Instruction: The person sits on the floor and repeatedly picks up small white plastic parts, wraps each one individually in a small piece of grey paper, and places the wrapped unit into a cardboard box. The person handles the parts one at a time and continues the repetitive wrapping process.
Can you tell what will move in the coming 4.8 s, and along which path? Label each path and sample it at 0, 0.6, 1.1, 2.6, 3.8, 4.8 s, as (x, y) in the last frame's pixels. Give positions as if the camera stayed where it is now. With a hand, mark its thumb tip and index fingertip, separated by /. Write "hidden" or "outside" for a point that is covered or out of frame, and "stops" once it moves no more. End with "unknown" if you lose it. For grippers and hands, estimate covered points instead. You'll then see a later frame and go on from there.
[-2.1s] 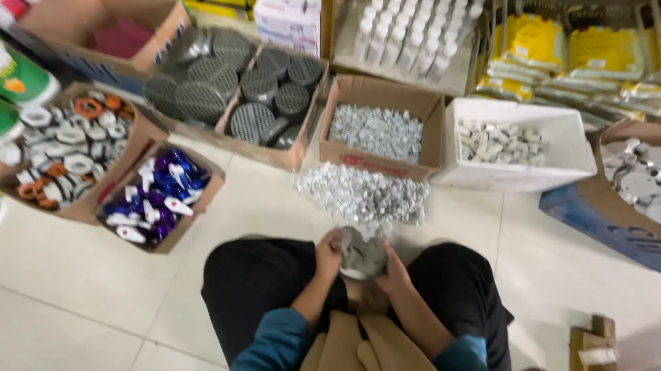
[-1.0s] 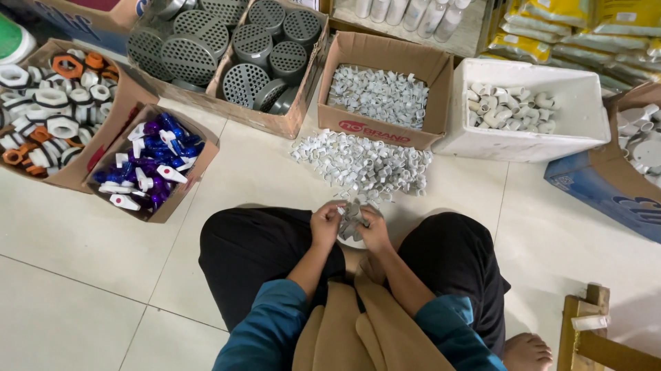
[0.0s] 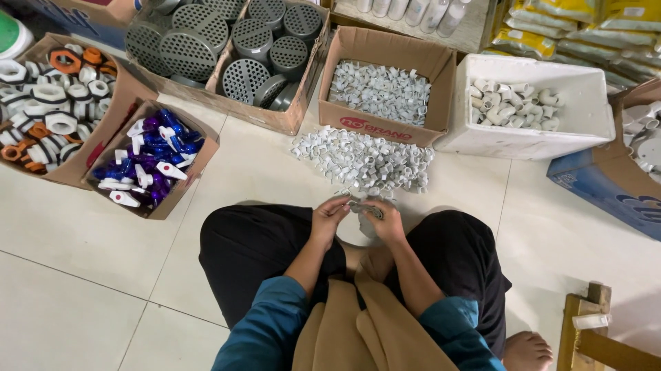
grey cloth: (369, 217) (370, 216) (373, 212) (354, 226) (388, 136) (374, 215)
left hand: (349, 204)/(347, 195) (361, 209)/(362, 200) (348, 205)/(337, 187) (347, 206)/(344, 199) (353, 223)/(365, 203) (361, 217)/(365, 205)
right hand: (362, 209)/(361, 200) (362, 211)/(370, 205) (383, 200)/(384, 193) (342, 200)/(360, 207) (393, 98)/(398, 109) (359, 199)/(373, 191)

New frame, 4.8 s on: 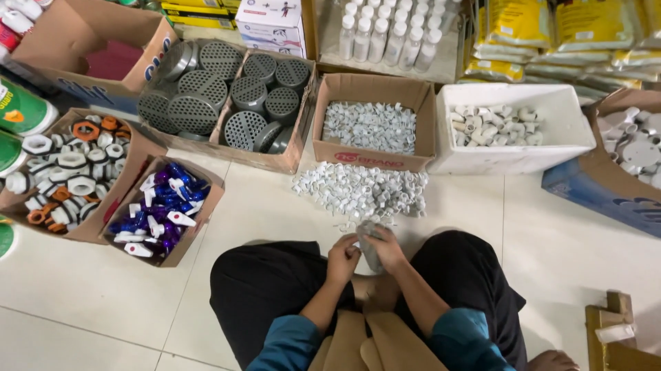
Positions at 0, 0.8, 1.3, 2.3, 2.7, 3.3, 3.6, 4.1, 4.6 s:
grey cloth: (370, 245) (366, 253) (361, 255) (369, 249) (361, 256) (358, 256) (369, 241) (364, 150) (381, 230)
left hand: (358, 249)/(361, 236) (363, 252)/(356, 241) (354, 244)/(354, 243) (359, 249)/(350, 245) (362, 247)/(357, 244) (353, 243)/(353, 235) (353, 238)/(349, 228) (355, 256)/(361, 238) (360, 234)/(356, 236)
right hand: (354, 231)/(368, 222) (359, 236)/(359, 232) (355, 239)/(363, 231) (374, 231)/(376, 230) (361, 238)/(362, 231) (352, 244)/(352, 235) (369, 228)/(373, 225) (364, 131)/(372, 131) (374, 229)/(389, 214)

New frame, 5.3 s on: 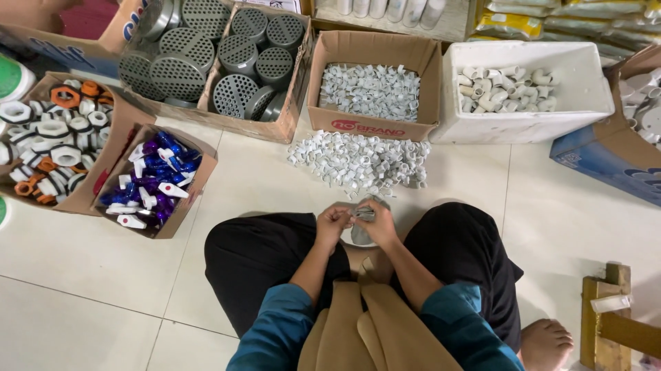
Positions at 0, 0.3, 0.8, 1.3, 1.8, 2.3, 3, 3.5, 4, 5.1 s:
grey cloth: (362, 224) (365, 226) (364, 220) (368, 221) (370, 216) (370, 221) (368, 225) (384, 192) (378, 117) (365, 209)
left hand: (350, 211)/(350, 209) (354, 213)/(357, 212) (357, 219)/(354, 214) (361, 223)/(353, 216) (348, 212)/(341, 199) (360, 219)/(358, 204) (357, 215)/(352, 204) (357, 210)/(351, 198) (363, 226)/(367, 201) (361, 216)/(358, 214)
right hand: (350, 219)/(355, 207) (353, 220)/(362, 207) (350, 215)/(360, 202) (354, 219)/(367, 206) (365, 207)/(372, 198) (369, 203)/(370, 202) (360, 201)/(375, 209) (378, 162)/(392, 174) (384, 95)/(392, 102) (354, 209)/(361, 201)

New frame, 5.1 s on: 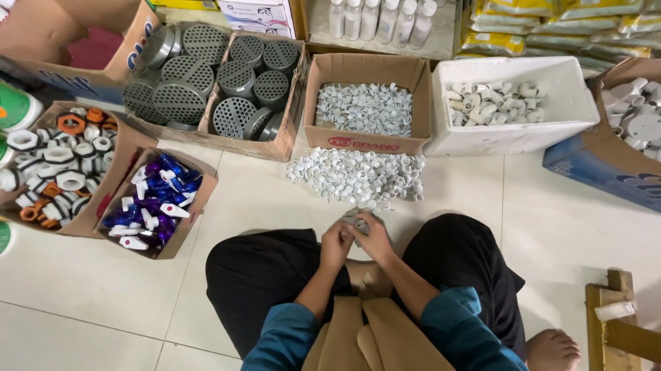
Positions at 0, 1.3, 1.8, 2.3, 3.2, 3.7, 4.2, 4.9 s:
grey cloth: (357, 224) (366, 234) (367, 231) (368, 229) (368, 227) (373, 228) (392, 139) (391, 179)
small white plastic clip: hidden (351, 231) (358, 235) (339, 222) (345, 222) hidden hidden hidden
left hand: (353, 231)/(351, 229) (358, 237)/(344, 226) (364, 240)/(358, 228) (344, 226)/(340, 225) (341, 224)/(341, 220) (350, 224)/(351, 224) (370, 240)/(373, 221) (369, 241)/(374, 235)
right hand: (346, 225)/(353, 216) (354, 240)/(353, 226) (367, 237)/(358, 227) (370, 225)/(375, 217) (378, 210)/(389, 227) (355, 227)/(361, 226) (371, 139)/(386, 131) (376, 168)/(394, 162)

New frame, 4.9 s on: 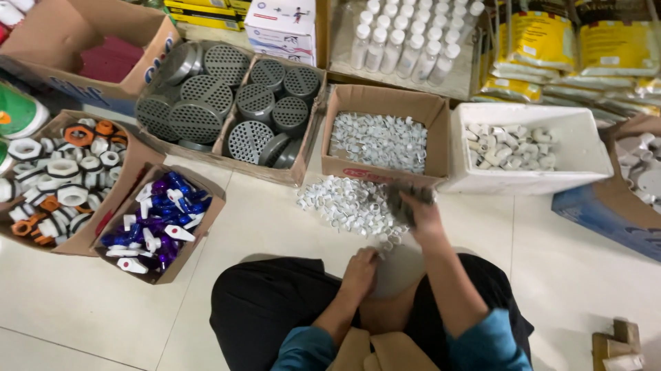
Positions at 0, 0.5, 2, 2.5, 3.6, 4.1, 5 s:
grey cloth: (404, 203) (366, 268) (366, 259) (372, 254) stops
left hand: (375, 262)/(379, 256) (351, 258)/(348, 253) (351, 253)/(352, 245) (351, 248)/(350, 241) (357, 255)/(351, 244) (354, 255)/(345, 246) (361, 257)/(359, 250)
right hand: (390, 191)/(407, 186) (341, 254)/(368, 247) (361, 257)/(364, 241) (369, 253)/(373, 243) (373, 261)/(361, 252) (377, 259)/(370, 249) (363, 257)/(375, 247)

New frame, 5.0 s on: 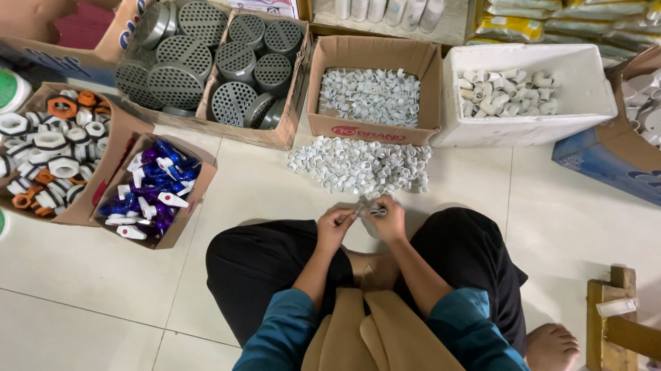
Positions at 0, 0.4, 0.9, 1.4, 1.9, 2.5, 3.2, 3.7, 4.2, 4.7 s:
grey cloth: (371, 211) (371, 215) (371, 218) (370, 223) (365, 225) (370, 219) (384, 190) (385, 207) (389, 204) (375, 234)
small white plastic clip: (358, 212) (355, 212) (353, 218) (350, 214) (342, 209) hidden hidden hidden hidden hidden
small white plastic clip: hidden hidden hidden hidden hidden hidden (346, 206) (342, 215) (342, 217) (358, 220)
left hand: (357, 213)/(355, 206) (349, 213)/(351, 206) (356, 218)/(351, 213) (352, 214)/(345, 207) (342, 211)/(345, 203) (344, 211)/(346, 200) (351, 212)/(353, 204) (346, 214)/(349, 208) (350, 213)/(353, 205) (355, 223)/(355, 215)
right hand: (361, 213)/(372, 203) (367, 200)/(369, 191) (367, 213)/(358, 209) (373, 211)/(364, 203) (363, 207)/(361, 210) (360, 196)/(377, 202) (375, 187)/(383, 164) (381, 205)/(385, 193) (393, 181)/(390, 181) (373, 211)/(374, 209)

